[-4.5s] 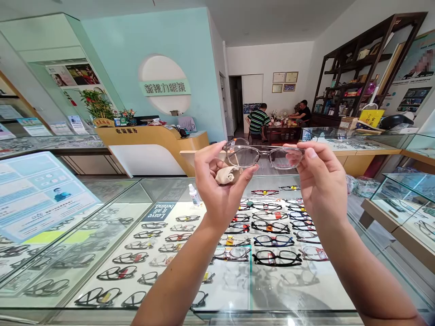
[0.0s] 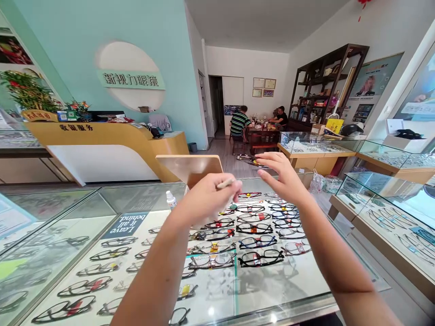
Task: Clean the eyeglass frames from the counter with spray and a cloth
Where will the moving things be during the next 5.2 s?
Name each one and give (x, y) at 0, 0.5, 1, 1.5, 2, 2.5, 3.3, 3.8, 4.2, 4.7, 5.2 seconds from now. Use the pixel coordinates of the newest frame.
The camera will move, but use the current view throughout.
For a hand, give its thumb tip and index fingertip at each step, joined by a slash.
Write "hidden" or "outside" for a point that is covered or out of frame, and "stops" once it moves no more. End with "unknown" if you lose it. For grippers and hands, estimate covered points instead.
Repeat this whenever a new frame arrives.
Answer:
black round eyeglasses: (250, 159) (241, 162) (255, 170) (261, 171) (262, 180) (271, 169) (291, 157) (298, 154) (291, 159) (271, 195) (258, 207)
beige cleaning cloth: (225, 184) (226, 178) (229, 184) (232, 191) (219, 186) (226, 184) (194, 180) (179, 203) (170, 218) (161, 232) (161, 232)
small spray bottle: (171, 200) (171, 200) (171, 200) (171, 200) (171, 200) (171, 200) (171, 200) (171, 200) (172, 206) (166, 200) (232, 219)
left hand: (246, 187)/(237, 201) (246, 169)/(241, 169) (245, 182)/(255, 177) (240, 179)/(244, 172) (225, 156)/(220, 154) (244, 180)/(246, 176) (216, 172)/(217, 174) unknown
right hand: (259, 172)/(254, 163) (251, 183)/(245, 170) (261, 168)/(255, 171) (265, 167)/(261, 173) (267, 177)/(266, 183) (275, 168)/(267, 170) (295, 156)/(290, 160) (302, 154)/(298, 159) (294, 158)/(292, 163) (273, 196)/(274, 199) (259, 209)/(262, 212)

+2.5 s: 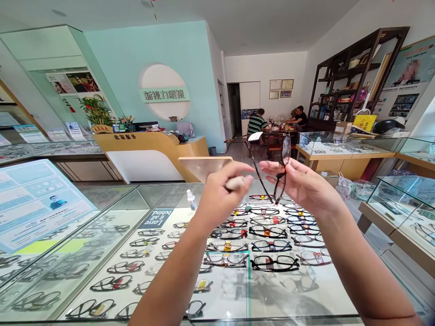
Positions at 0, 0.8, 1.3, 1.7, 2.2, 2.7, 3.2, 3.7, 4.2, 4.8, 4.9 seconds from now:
black round eyeglasses: (280, 168) (301, 156) (308, 153) (302, 158) (282, 197) (269, 208) (258, 215) (261, 216) (269, 208) stops
beige cleaning cloth: (235, 183) (205, 178) (194, 199) (187, 212) (180, 225) stops
small spray bottle: (192, 200) (192, 200) (192, 200) (189, 202) (181, 197) (236, 217) (242, 217) (245, 216) (245, 214) (156, 207) (157, 207)
left hand: (252, 179)/(254, 175) (225, 171)/(228, 173) unknown
right hand: (283, 167)/(275, 170) (304, 154)/(299, 159) (312, 152)/(308, 158) (302, 157)/(302, 162) (284, 197)/(286, 201) (269, 210)/(273, 213) (260, 222)/(263, 226) (263, 219)/(266, 223) (271, 206)/(273, 212) stops

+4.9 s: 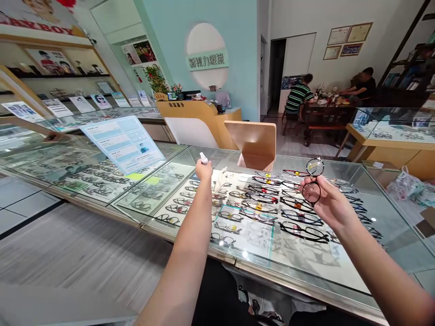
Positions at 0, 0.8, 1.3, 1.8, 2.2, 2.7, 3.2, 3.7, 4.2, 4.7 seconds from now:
black round eyeglasses: (313, 179) (309, 181) (308, 182) (309, 181) (314, 179) (351, 121) (335, 126) (335, 124) stops
beige cleaning cloth: (220, 182) (220, 182) (223, 173) (221, 165) (237, 156) (318, 138) (320, 144) (329, 145) (329, 146) (328, 149)
left hand: (211, 160)/(206, 160) (212, 155)/(205, 149) (226, 170)/(221, 168) (223, 149)/(223, 153) (240, 145)/(240, 148) (306, 127)/(301, 133) (320, 131)/(305, 138) (335, 142)/(313, 135) (334, 137)/(324, 141) (343, 144)/(334, 145)
right hand: (317, 176)/(315, 181) (313, 178)/(310, 182) (313, 179)/(310, 183) (313, 178)/(311, 182) (318, 177)/(316, 183) (358, 112)/(349, 126) (334, 121)/(329, 131) (333, 122)/(331, 133) (336, 122)/(332, 132) (337, 122)/(330, 132)

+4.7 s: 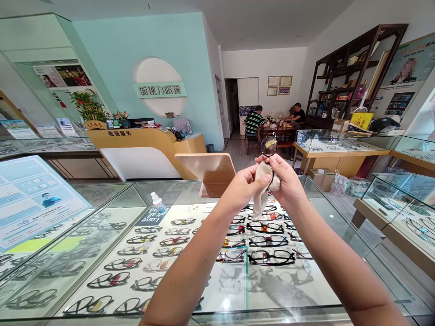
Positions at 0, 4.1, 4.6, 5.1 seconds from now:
black round eyeglasses: (268, 157) (254, 154) stops
beige cleaning cloth: (263, 185) (251, 178) stops
left hand: (276, 176)/(275, 174) (258, 161)/(253, 172) (258, 160)/(254, 171) (261, 163)/(256, 172)

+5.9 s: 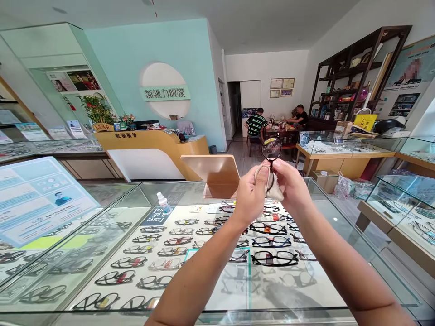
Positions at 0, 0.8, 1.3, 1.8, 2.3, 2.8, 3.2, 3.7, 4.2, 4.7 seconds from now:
black round eyeglasses: (271, 162) (267, 162) (270, 162) (255, 176) (256, 174) (254, 175) (257, 177) (261, 177) (261, 179) (258, 181)
beige cleaning cloth: (273, 187) (267, 184) (255, 182) (242, 178) (240, 176) (240, 177) (247, 178) (253, 182) (250, 186) (247, 188)
left hand: (271, 168)/(275, 174) (270, 168)/(270, 166) (250, 157)/(261, 164) (236, 151)/(245, 161) (242, 152)/(239, 159) (243, 152)/(239, 159) (259, 166)/(250, 163) (261, 171)/(257, 168) (257, 161)/(254, 172) (258, 161)/(252, 172)
right hand: (271, 162)/(271, 168) (268, 161)/(264, 164) (272, 160)/(267, 166) (253, 177)/(252, 181) (257, 172)/(255, 177) (256, 175)/(256, 180) (258, 175)/(258, 180) (262, 174)/(260, 179) (259, 176)/(258, 183) (258, 176)/(255, 185)

